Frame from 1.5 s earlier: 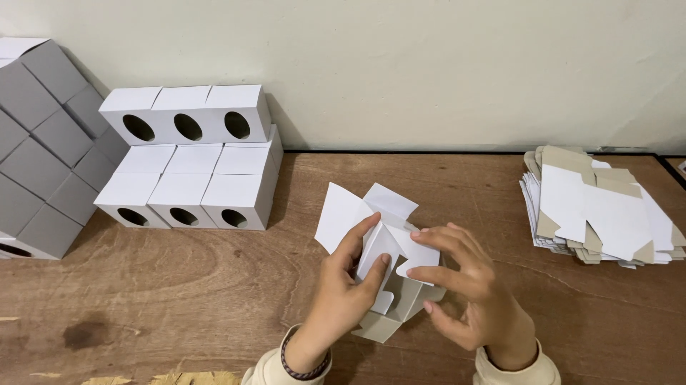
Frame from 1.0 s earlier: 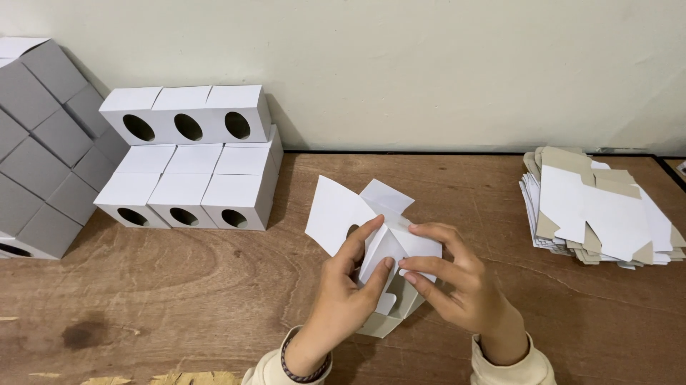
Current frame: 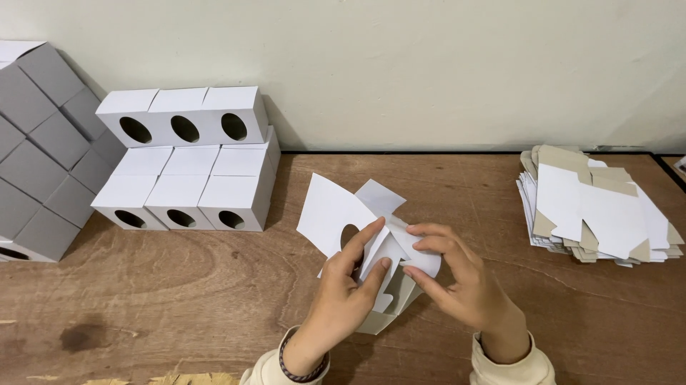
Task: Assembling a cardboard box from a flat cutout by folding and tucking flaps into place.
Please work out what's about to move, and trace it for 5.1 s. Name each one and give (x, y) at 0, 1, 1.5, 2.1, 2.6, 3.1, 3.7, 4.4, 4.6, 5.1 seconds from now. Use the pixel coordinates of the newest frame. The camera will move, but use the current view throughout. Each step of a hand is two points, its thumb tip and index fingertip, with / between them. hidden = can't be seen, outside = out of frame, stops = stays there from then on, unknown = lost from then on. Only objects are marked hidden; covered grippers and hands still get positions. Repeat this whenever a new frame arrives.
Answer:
white cardboard box with round hole: (381, 252) (386, 259) (393, 259) (393, 257) (396, 261) (390, 251) (389, 247) (390, 253) (391, 252) (385, 252)
left hand: (387, 261)/(387, 222) (377, 264)/(349, 210) (381, 266)/(356, 216) (390, 271)/(374, 228) (391, 263)/(380, 229) (391, 267)/(372, 227) (405, 278)/(399, 245) (401, 288)/(403, 254) (403, 280)/(401, 251) (383, 260)/(372, 233)
right hand: (409, 273)/(415, 249) (427, 274)/(424, 241) (423, 273)/(429, 248) (422, 271)/(433, 250) (424, 268)/(434, 247) (427, 265)/(435, 256) (423, 266)/(431, 259) (413, 270)/(420, 264) (414, 264)/(420, 255) (419, 259)/(422, 250)

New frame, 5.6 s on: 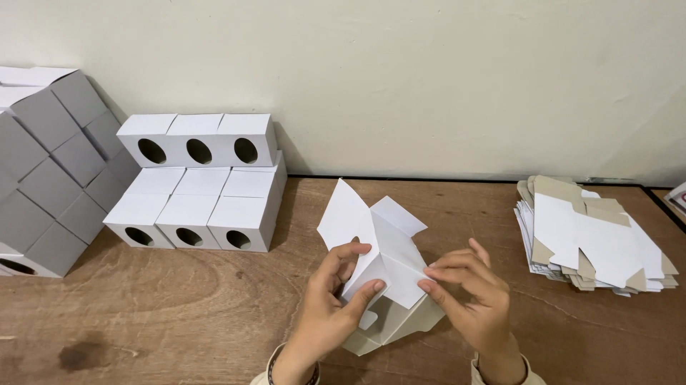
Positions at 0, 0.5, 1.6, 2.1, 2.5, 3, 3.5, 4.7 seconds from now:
white cardboard box with round hole: (387, 269) (397, 286) (407, 273) (403, 275) (401, 274) (384, 266) (404, 275) (390, 264)
left hand: (382, 282)/(372, 253) (379, 298)/(377, 240) (408, 324)/(415, 282) (403, 332)/(408, 277) (399, 325)/(407, 271) (395, 314)/(401, 266) (413, 327)/(401, 286) (386, 299)/(369, 251)
right hand: (423, 285)/(429, 277) (439, 271)/(453, 256) (449, 316)/(446, 316) (417, 338)/(435, 307) (409, 338)/(430, 299) (407, 326)/(424, 289) (413, 345)/(417, 301) (424, 313)/(422, 303)

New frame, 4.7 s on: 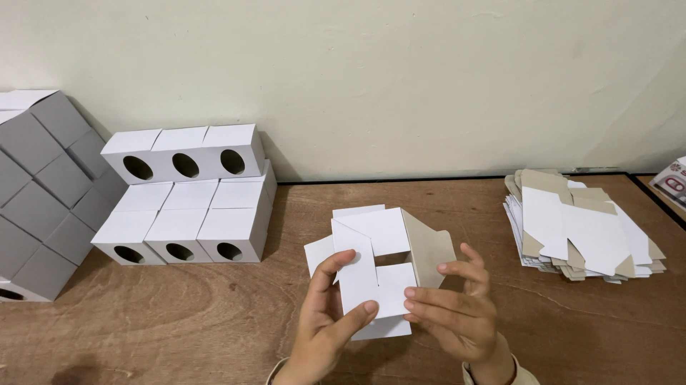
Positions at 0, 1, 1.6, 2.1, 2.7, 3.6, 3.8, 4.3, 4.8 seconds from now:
white cardboard box with round hole: (375, 269) (387, 287) (408, 286) (400, 279) (392, 277) (394, 277) (399, 279) (413, 281) (406, 272)
left hand: (373, 306)/(354, 258) (353, 304)/(344, 282) (404, 315)/(400, 299) (400, 314)/(401, 306) (393, 313)/(394, 301) (386, 308)/(397, 299) (387, 306)/(391, 289) (397, 316)/(388, 284) (400, 310)/(383, 281)
right hand: (411, 317)/(408, 307) (487, 289)/(505, 274) (432, 329)/(460, 294) (413, 319)/(421, 299) (415, 311)/(427, 287) (409, 325)/(421, 286) (407, 323)/(420, 281) (458, 287)/(468, 316) (446, 284)/(449, 306)

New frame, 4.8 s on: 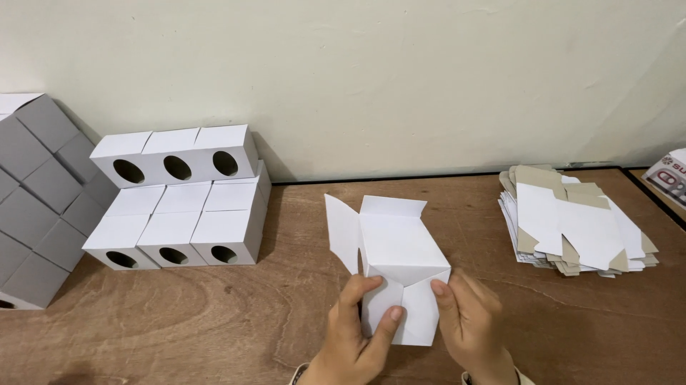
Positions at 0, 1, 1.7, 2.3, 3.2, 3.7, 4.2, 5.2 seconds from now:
white cardboard box with round hole: (401, 274) (386, 271) (372, 263) (342, 258) (420, 236) (397, 286) (410, 314) (408, 339)
left hand: (395, 312)/(377, 283) (390, 301)/(376, 284) (376, 292)/(362, 275) (347, 283)/(320, 266) (380, 324)/(367, 254) (384, 338)/(340, 263) (370, 369)/(367, 316) outside/(359, 359)
right hand: (440, 285)/(444, 307) (431, 277)/(436, 298) (413, 278)/(419, 297) (389, 287)/(402, 307) (396, 298)/(494, 236) (431, 345)/(459, 273) outside/(506, 328) (460, 376)/(465, 366)

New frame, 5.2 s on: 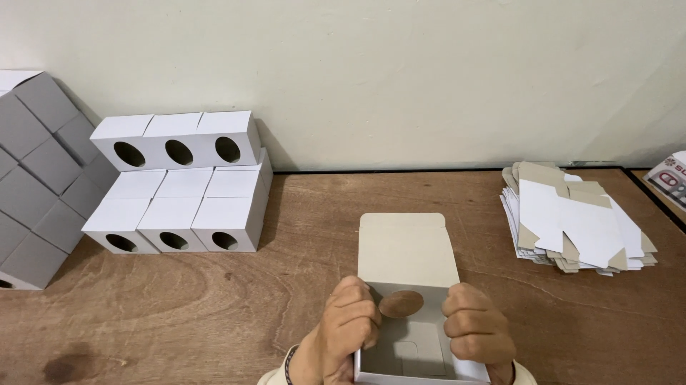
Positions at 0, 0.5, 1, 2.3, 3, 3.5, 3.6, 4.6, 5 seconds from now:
white cardboard box with round hole: (413, 326) (415, 331) (418, 337) (407, 336) (440, 286) (404, 282) (407, 283) (414, 308) (415, 315)
left hand: (348, 376)/(362, 345) (382, 371)/(367, 363) (364, 382)/(373, 363) (390, 353)/(392, 365) (435, 371)/(380, 247) (386, 362)/(314, 234) (383, 371)/(314, 249) (395, 369)/(389, 294) (398, 370)/(396, 294)
right hand: (465, 363)/(468, 354) (486, 374)/(481, 367) (459, 354)/(472, 360) (430, 347)/(438, 363) (445, 355)/(429, 310) (492, 324)/(485, 304) (487, 320)/(505, 282) (462, 346)/(449, 304) outside/(408, 317)

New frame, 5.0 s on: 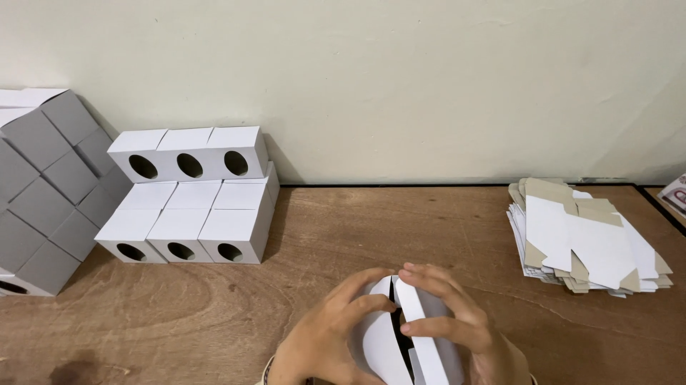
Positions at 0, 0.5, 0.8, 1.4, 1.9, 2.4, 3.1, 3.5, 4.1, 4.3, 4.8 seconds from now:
white cardboard box with round hole: (412, 332) (414, 334) (414, 334) (410, 333) (411, 332) (396, 288) (403, 317) (397, 312) (399, 307) (397, 308) (389, 306)
left hand: outside/(394, 310) outside/(397, 312) outside/(397, 316) outside/(402, 312) outside/(401, 312) (398, 370)/(371, 283) (374, 351)/(378, 325) (387, 343)/(381, 331) (392, 344)/(387, 338) (396, 342)/(387, 336) (366, 329)/(368, 313)
right hand: outside/(403, 333) outside/(406, 332) outside/(405, 334) outside/(401, 320) outside/(406, 303) (428, 382)/(437, 291) (450, 331)/(438, 317) (443, 335)/(437, 332) (414, 342)/(415, 332) (407, 345)/(412, 338) (424, 343)/(417, 331)

